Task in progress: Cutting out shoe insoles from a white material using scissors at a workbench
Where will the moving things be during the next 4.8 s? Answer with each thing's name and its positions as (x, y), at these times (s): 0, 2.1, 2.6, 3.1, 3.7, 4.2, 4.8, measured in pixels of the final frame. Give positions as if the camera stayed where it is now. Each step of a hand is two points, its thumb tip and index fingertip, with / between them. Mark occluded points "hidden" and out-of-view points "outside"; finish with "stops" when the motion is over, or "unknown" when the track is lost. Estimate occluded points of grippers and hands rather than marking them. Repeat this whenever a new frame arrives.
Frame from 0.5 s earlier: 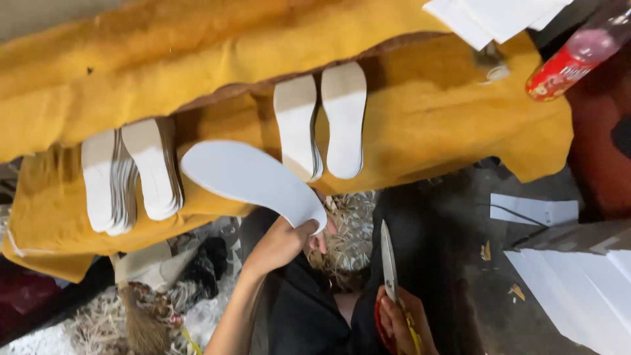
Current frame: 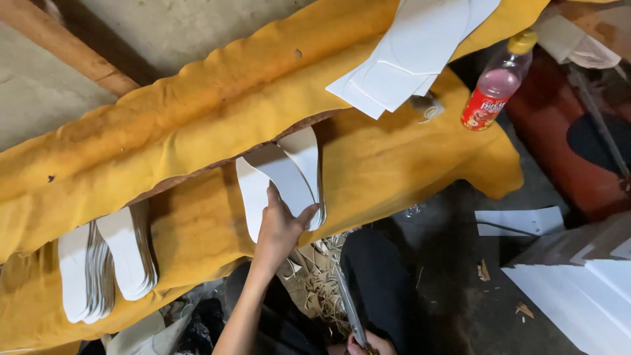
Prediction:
white shoe insole: (289, 181) (297, 174) (303, 170) (305, 237) outside outside outside
scissors with red and yellow handles: (357, 325) (350, 327) (372, 336) (401, 348) outside outside outside
left hand: (318, 206)/(286, 196) (318, 179)/(291, 178) (307, 169)/(275, 161) (298, 229)/(286, 216) outside outside outside

